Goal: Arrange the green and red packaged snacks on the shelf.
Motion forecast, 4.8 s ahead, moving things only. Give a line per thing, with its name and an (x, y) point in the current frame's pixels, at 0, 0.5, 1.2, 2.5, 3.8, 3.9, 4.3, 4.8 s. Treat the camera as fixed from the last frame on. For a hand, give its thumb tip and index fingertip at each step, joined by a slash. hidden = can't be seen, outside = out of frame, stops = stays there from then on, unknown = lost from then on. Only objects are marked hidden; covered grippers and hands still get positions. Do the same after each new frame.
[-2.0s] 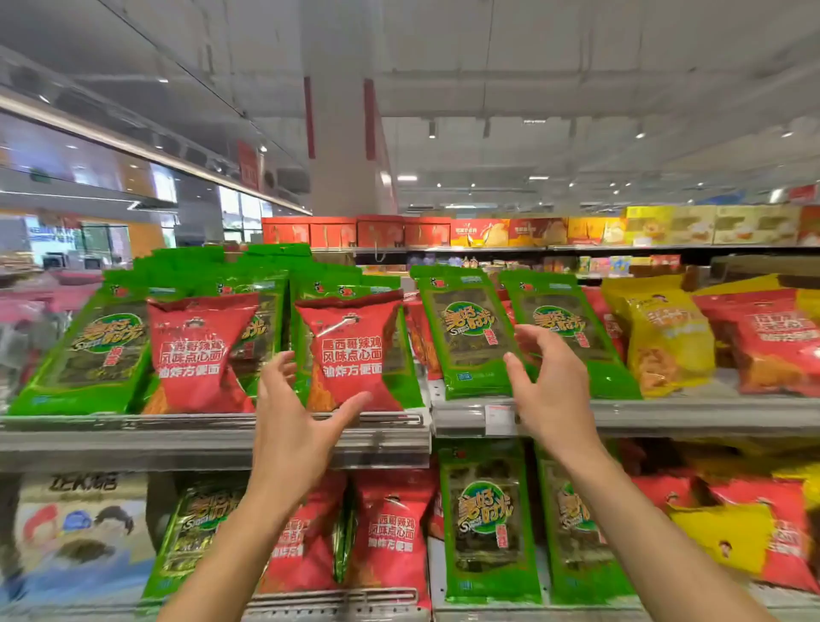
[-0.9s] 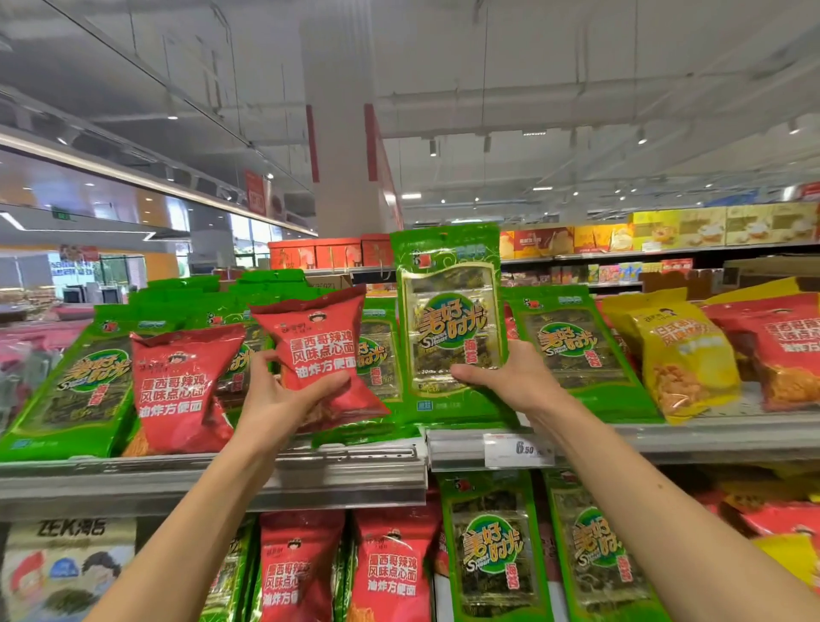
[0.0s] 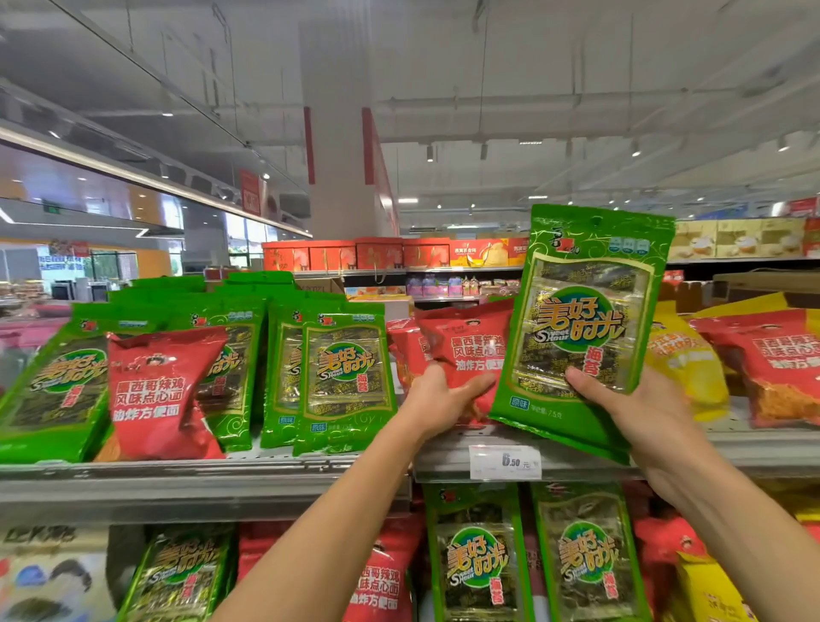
green seaweed pack: (579, 327) (372, 310) (328, 374) (297, 370) stops
green seaweed pack: (562, 361) (562, 361) (562, 361) (556, 361) (336, 331) (329, 333) (307, 321) (209, 359)
red noodle snack bag: (158, 394) (158, 394) (158, 394) (158, 394) (162, 391) (162, 392) (99, 352) outside
left hand: (496, 375)/(473, 383) (264, 455)/(269, 463) (257, 467)/(266, 460) (396, 466)/(382, 456) (160, 419)/(124, 384) (166, 430)/(158, 404) (136, 380)/(108, 341) outside
right hand: (565, 375)/(573, 357) (359, 364)/(380, 336) (322, 416)/(388, 380) (553, 382)/(595, 387) (303, 391)/(321, 364) (295, 391)/(314, 362) (261, 375)/(281, 347) (156, 402)/(210, 386)

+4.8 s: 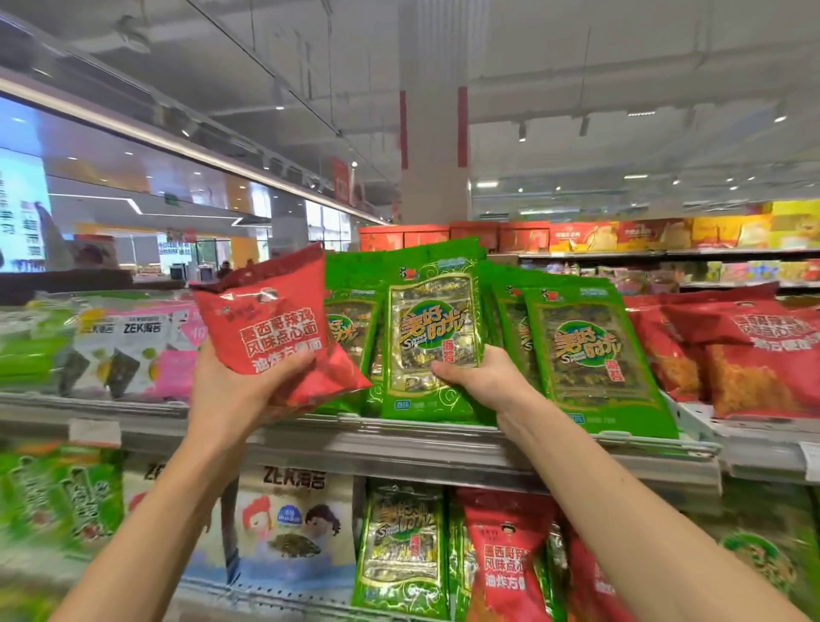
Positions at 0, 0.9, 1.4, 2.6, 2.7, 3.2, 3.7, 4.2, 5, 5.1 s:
red noodle snack bag: (275, 333) (630, 308) outside outside stops
left hand: (314, 353)/(281, 328) (696, 342)/(614, 300) outside outside outside outside outside outside outside outside
right hand: (425, 369)/(451, 357) outside outside outside outside outside outside outside outside outside

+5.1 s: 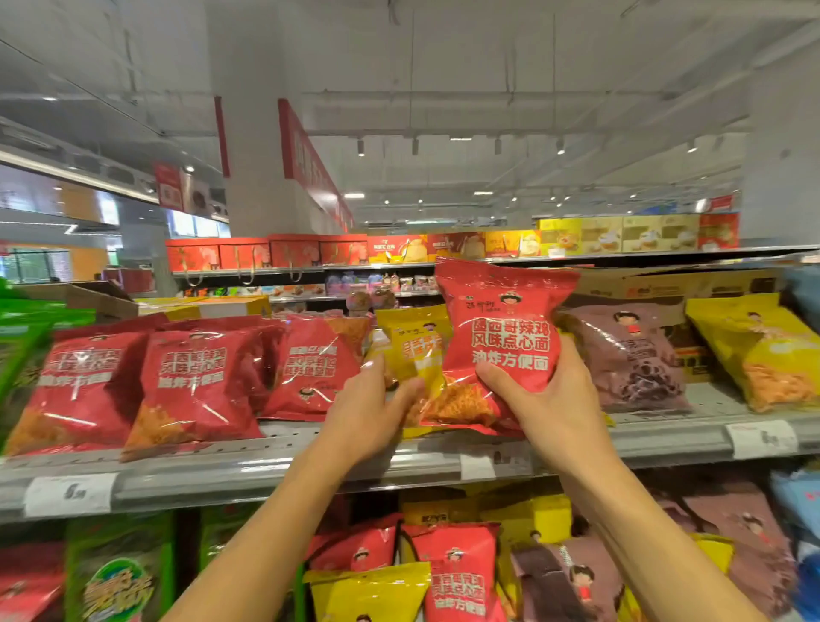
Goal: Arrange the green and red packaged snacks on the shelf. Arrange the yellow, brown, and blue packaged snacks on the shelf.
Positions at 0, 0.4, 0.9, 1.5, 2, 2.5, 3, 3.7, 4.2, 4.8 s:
yellow snack bag: (416, 359) (438, 368) stops
red noodle snack bag: (500, 346) (334, 345) (307, 375) (354, 365) stops
brown chocolate snack bag: (630, 358) (630, 358) (630, 358) (630, 358) (630, 358) (634, 357) (652, 348) (799, 343) (797, 345) (794, 349)
yellow snack bag: (761, 350) (761, 350) (761, 350) (761, 350) (761, 350) (757, 351) (760, 339) outside (782, 336) (605, 351)
left hand: (421, 380)/(406, 366) (260, 467)/(258, 437) (267, 460)/(258, 439) (561, 408)/(550, 395) (658, 378)/(624, 350) (681, 365)/(602, 345) (710, 361)/(604, 342) outside/(750, 343) (728, 431)/(674, 393) (641, 470)/(598, 431)
right hand: (478, 367)/(517, 338) (304, 366)/(355, 335) (279, 398)/(341, 379) (627, 386)/(622, 394) (770, 363)/(767, 361) (761, 359)/(781, 351) (759, 361)/(793, 342) outside (788, 369)/outside (617, 378)/(657, 359)

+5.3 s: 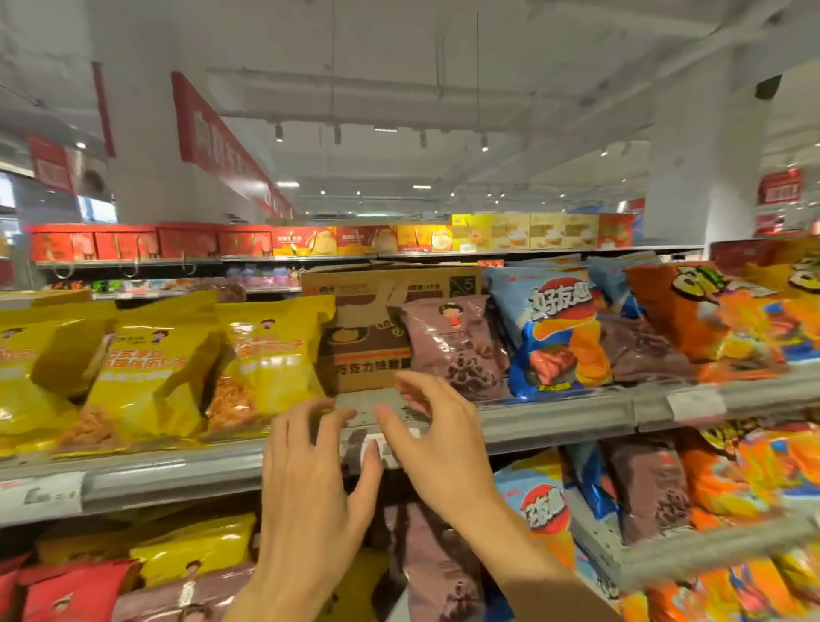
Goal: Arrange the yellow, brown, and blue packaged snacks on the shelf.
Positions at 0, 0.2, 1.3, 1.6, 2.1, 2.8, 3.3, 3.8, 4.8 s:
blue chip bag: (553, 328) (553, 328) (553, 332) (553, 320) (631, 324) (659, 325) stops
brown chocolate snack bag: (641, 349) (641, 349) (615, 344) (638, 324) (771, 309) (658, 300) (546, 333) (536, 339) (536, 339)
left hand: (371, 444)/(351, 417) (480, 427)/(456, 403) (565, 344)/(549, 340) (555, 327)/(546, 321) (644, 329)/(605, 322) (578, 388)/(562, 393) (564, 414)/(544, 395) (608, 401)/(574, 383) (781, 320)/(733, 332)
right hand: (377, 405)/(390, 368) (516, 401)/(521, 385) (606, 349)/(616, 344) (635, 335)/(652, 316) (789, 329)/(779, 301) (667, 327)/(683, 293) (541, 355)/(578, 318) (645, 359)/(627, 331) (774, 316)/(762, 335)

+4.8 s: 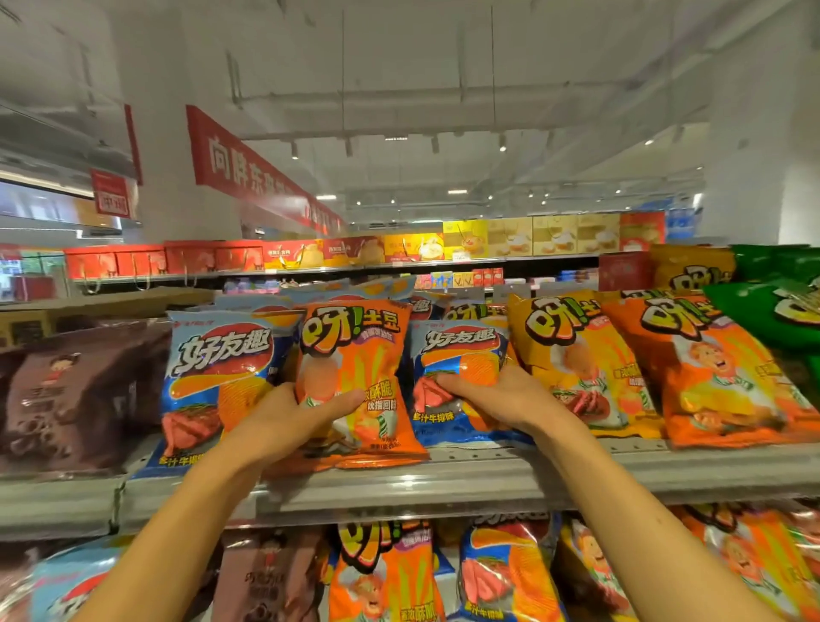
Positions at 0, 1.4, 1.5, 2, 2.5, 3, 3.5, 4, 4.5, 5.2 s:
orange potato snack bag: (352, 381) (455, 370) (446, 371) (468, 374) stops
blue chip bag: (459, 381) (584, 342) (543, 339) (338, 360) (327, 377) stops
yellow potato snack bag: (583, 363) (583, 363) (583, 363) (583, 363) (583, 363) (583, 363) (589, 361) (589, 359) (651, 350) (691, 338)
orange potato snack bag: (705, 368) (705, 368) (705, 368) (705, 368) (705, 368) (705, 368) (681, 368) (677, 360) outside outside
left hand: (363, 389)/(332, 400) (476, 370)/(451, 380) (434, 370)/(427, 387) (257, 488)/(253, 463) (266, 499)/(246, 468) (507, 431)/(496, 415) (625, 363)/(583, 362) (617, 363)/(603, 393) (697, 357)/(666, 371) (759, 361)/(672, 357)
right hand: (435, 375)/(463, 397) (563, 372)/(587, 364) (520, 372)/(546, 356) (303, 390)/(359, 362) (295, 414)/(344, 419) (599, 390)/(598, 390) (732, 372)/(747, 347) (720, 381)/(707, 352) outside outside

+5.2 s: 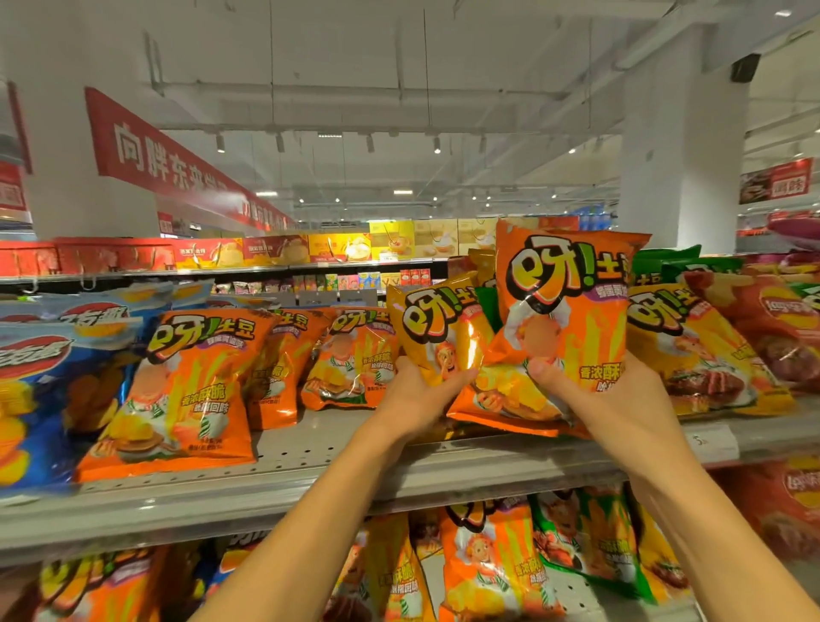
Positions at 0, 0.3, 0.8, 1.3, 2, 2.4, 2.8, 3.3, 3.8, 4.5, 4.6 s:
yellow potato snack bag: (439, 344) (440, 340) (442, 371) stops
orange potato snack bag: (553, 327) (547, 334) (497, 319) (314, 346) (309, 379) stops
green potato snack bag: (576, 356) (576, 356) (576, 356) (576, 356) (576, 356) (576, 356) (577, 352) (579, 342) (659, 319) (691, 292) (691, 292)
yellow potato snack bag: (694, 349) (694, 349) (694, 349) (694, 349) (694, 349) (694, 349) (675, 349) (673, 344) (788, 288) (733, 311) (691, 312)
left hand: (471, 367)/(426, 363) (467, 373)/(432, 363) (418, 370)/(402, 416) (227, 453)/(226, 480) (383, 423)/(385, 431) (607, 377)/(578, 352) (617, 346)/(562, 362) (612, 358)/(525, 338) (672, 340)/(623, 331) (661, 367)/(633, 367) (619, 399)/(596, 410)
right hand: (538, 368)/(551, 343) (528, 373)/(545, 343) (473, 362)/(493, 346) (284, 379)/(347, 349) (414, 392)/(424, 385) (737, 362)/(736, 364) (722, 354)/(710, 340) (713, 362)/(688, 336) (817, 317)/(814, 297) (773, 343)/(775, 317) (726, 343)/(730, 317)

